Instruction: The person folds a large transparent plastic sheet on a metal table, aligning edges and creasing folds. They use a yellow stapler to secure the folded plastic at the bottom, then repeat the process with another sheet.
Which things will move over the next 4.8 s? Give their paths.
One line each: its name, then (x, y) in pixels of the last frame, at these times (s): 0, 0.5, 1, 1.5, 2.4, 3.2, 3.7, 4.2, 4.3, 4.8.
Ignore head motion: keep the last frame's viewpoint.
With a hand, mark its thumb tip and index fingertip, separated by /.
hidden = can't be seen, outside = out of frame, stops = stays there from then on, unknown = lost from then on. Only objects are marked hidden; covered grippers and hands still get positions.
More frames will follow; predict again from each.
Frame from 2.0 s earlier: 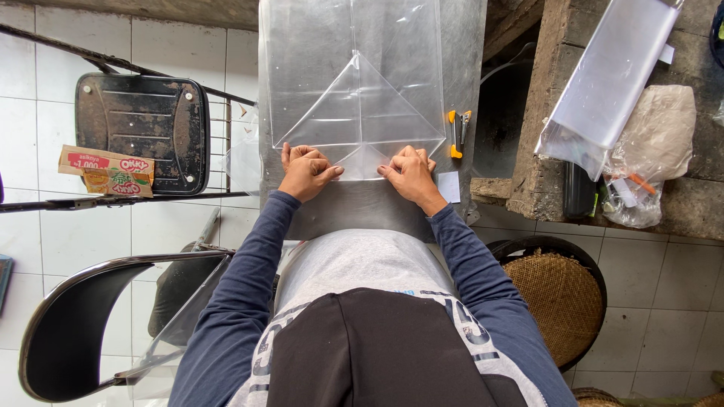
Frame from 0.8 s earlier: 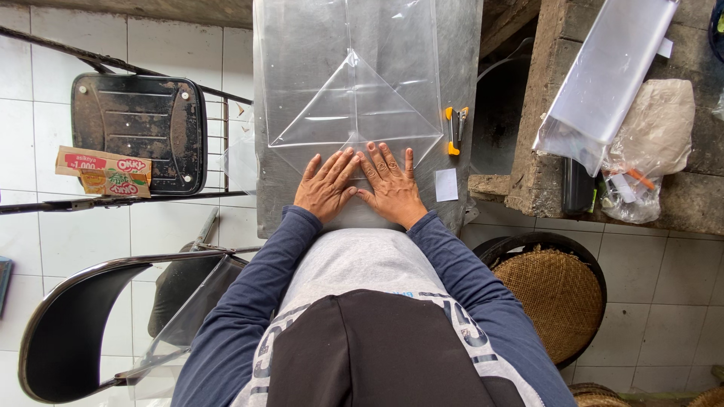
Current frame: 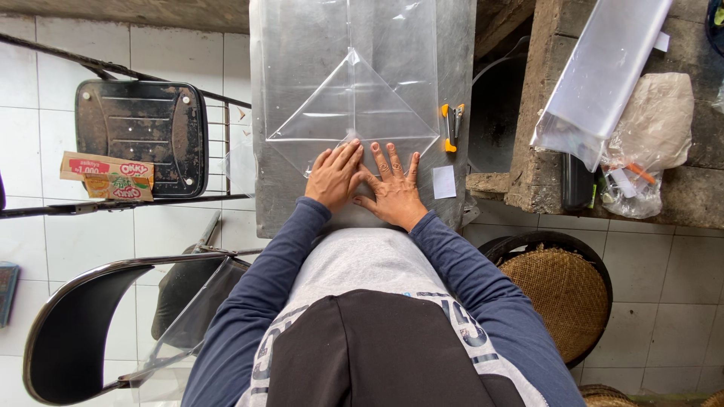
left hand: (366, 173)/(361, 145) (326, 130)/(356, 145) (320, 121)/(357, 133) (330, 129)/(349, 126) (329, 117)/(348, 141) (361, 167)/(357, 143) (368, 177)/(365, 150) (354, 151)/(335, 139) (357, 150)/(342, 142) (356, 150)/(355, 149)
right hand: (354, 203)/(355, 164) (371, 176)/(367, 155) (349, 66)/(351, 59) (353, 162)/(351, 156) (362, 136)/(359, 136) (364, 133)/(362, 127) (389, 114)/(390, 111) (371, 130)/(373, 124) (370, 129)/(371, 124) (366, 139)/(365, 141)

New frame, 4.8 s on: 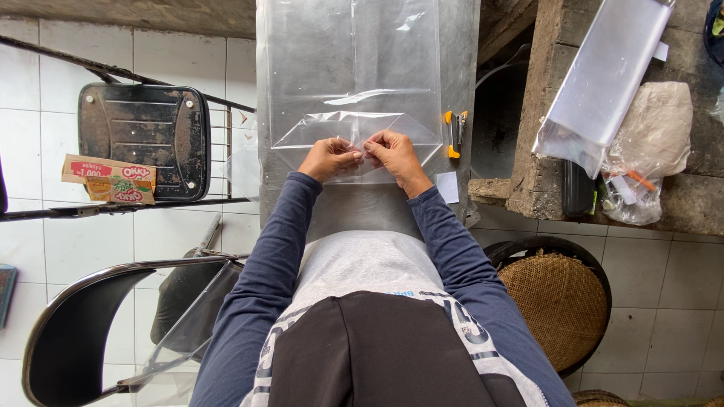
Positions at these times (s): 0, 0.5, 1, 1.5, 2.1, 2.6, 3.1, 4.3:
yellow stapler: (454, 135) (454, 135) (454, 135) (454, 135) (455, 123) (466, 126) (373, 151) (364, 152)
left hand: (358, 153)/(357, 152) (357, 156)/(355, 154) (350, 145)/(348, 132) (354, 157)/(351, 148) (354, 157)/(351, 150) stops
right hand: (367, 142)/(367, 144) (369, 146)/(366, 145) (366, 146)/(364, 144) (371, 134)/(370, 137) (441, 123)/(458, 117) (454, 129)/(461, 124) (378, 159)/(376, 149) (365, 155)/(365, 151)

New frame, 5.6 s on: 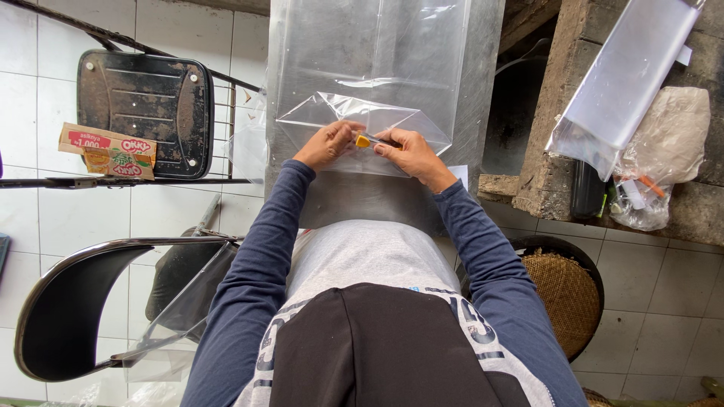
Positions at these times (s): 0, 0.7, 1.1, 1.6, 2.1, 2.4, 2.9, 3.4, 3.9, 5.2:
yellow stapler: (377, 141) (385, 142) (386, 135) (380, 132) (387, 145) (381, 150) (380, 150) (486, 97) (470, 106) (470, 106)
left hand: (351, 127)/(362, 131) (366, 147)/(364, 141) (366, 149)/(363, 133) (363, 134)/(365, 133) (359, 152)/(363, 128) (357, 153)/(361, 134) (364, 156)/(361, 148) (350, 127)/(353, 116) (352, 123)/(356, 130) (346, 129)/(315, 99)
right hand: (377, 149)/(374, 142) (382, 147)/(381, 144) (383, 142)/(379, 135) (377, 136)/(375, 133) (385, 151)/(382, 142) (379, 156)/(378, 147) (377, 153)/(378, 146) (476, 100)/(485, 96) (443, 123)/(441, 126) (373, 137)/(400, 105)

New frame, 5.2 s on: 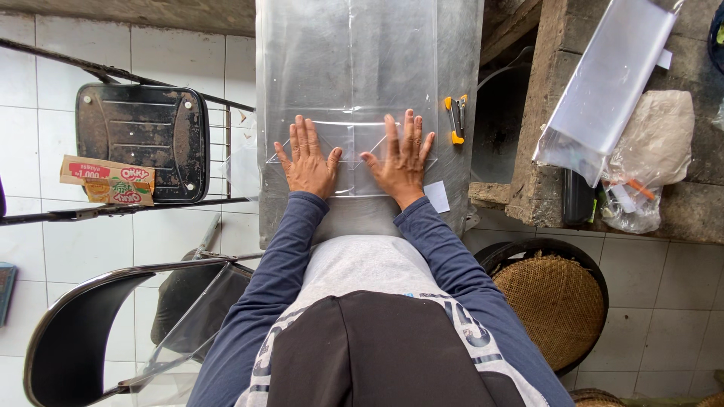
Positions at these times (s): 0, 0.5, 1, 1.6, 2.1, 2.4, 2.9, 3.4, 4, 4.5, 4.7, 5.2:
clear plastic sheet: (352, 93) (352, 89) (358, 82) (347, 90) (291, 122) (203, 204) (204, 358) (213, 340) stops
clear plastic sheet: hidden hidden hidden hidden hidden hidden hidden hidden hidden (605, 138) (655, 141) (681, 141)
pack of plastic sheets: (606, 83) (606, 83) (606, 83) (606, 83) (606, 83) (606, 83) (606, 83) (606, 83) (610, 83) (611, 80) (633, 88) (649, 88)
left hand: (338, 148)/(307, 120) (324, 141)/(294, 120) (332, 141)/(311, 114) (257, 160)/(262, 142) (212, 191)/(179, 179) (172, 285)/(163, 279) (233, 346)/(214, 347) (206, 291)/(172, 297) (249, 208)/(237, 198) (258, 205)/(252, 196) (258, 203)/(253, 195) (258, 200)/(256, 193)
right hand: (365, 154)/(390, 122) (384, 140)/(407, 117) (358, 159)/(377, 120) (412, 177)/(413, 166) (376, 188)/(375, 185) (375, 187)/(374, 183) (374, 187)/(374, 185) (473, 137)/(473, 134) (559, 163)/(571, 150) (659, 140)/(660, 143) (722, 147)/(720, 143) unknown

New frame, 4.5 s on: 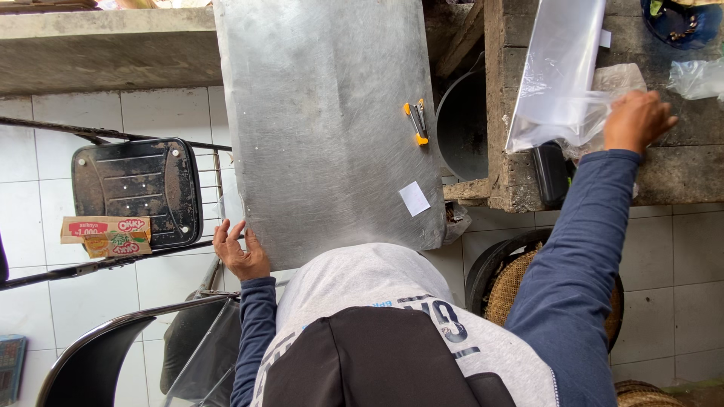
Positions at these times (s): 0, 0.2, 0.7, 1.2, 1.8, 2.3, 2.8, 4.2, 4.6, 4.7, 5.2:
clear plastic sheet: (571, 113) (618, 106) (642, 101) (668, 94) (677, 115) (621, 112) (574, 110) (362, 155) (275, 39) (190, 45) (298, 96)
pack of plastic sheets: (559, 59) (578, 61) (590, 59) (603, 57) (602, 59) (580, 80) stops
left hand: (250, 231)/(243, 224) (250, 229)/(244, 222) (250, 227)/(247, 220) (250, 225)/(247, 220) (250, 225)/(248, 219) (249, 222)/(248, 217) (253, 217)/(247, 209) (279, 253)/(282, 251) (214, 176)/(224, 158) (178, 203)/(205, 149) (239, 204)/(244, 200)
right hand: (622, 104)/(624, 108) (681, 99)/(678, 95) unknown

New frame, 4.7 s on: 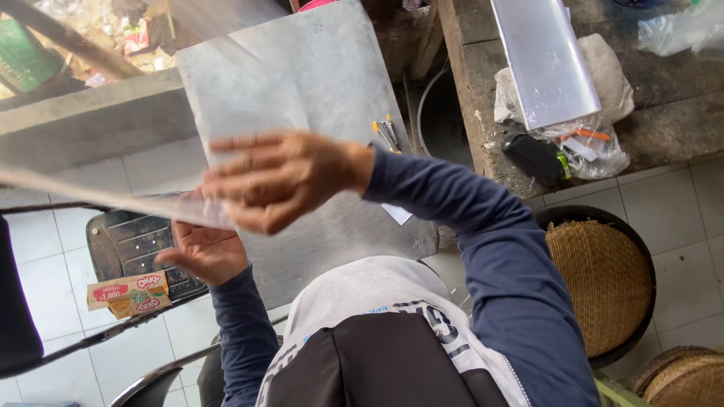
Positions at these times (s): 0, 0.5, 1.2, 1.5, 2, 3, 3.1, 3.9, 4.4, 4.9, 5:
clear plastic sheet: (147, 113) (271, 130) (283, 156) (278, 167) (279, 170) (275, 187) (282, 202) (371, 168) (382, 155) (341, 150) (331, 152)
black case: (534, 159) (534, 159) (597, 132) (650, 148) (631, 128) (610, 181) stops
left hand: (167, 260)/(185, 202) (234, 244)/(239, 240) (262, 269)/(262, 287) (248, 282)/(261, 285) (252, 285)/(266, 288) (248, 223)/(241, 214) (277, 214)/(269, 204) (442, 297)/(458, 278) (403, 301)/(413, 305) (297, 247)/(314, 254) (319, 254)/(352, 274)
right hand: (247, 197)/(249, 200) (410, 169)/(413, 146) (578, 157)/(617, 140) (632, 148)/(672, 150) (630, 142)/(643, 131) (354, 133)/(366, 126) (344, 187)/(353, 177) (251, 119)/(238, 85) (311, 3)/outside (265, 5)/outside (229, 30)/outside

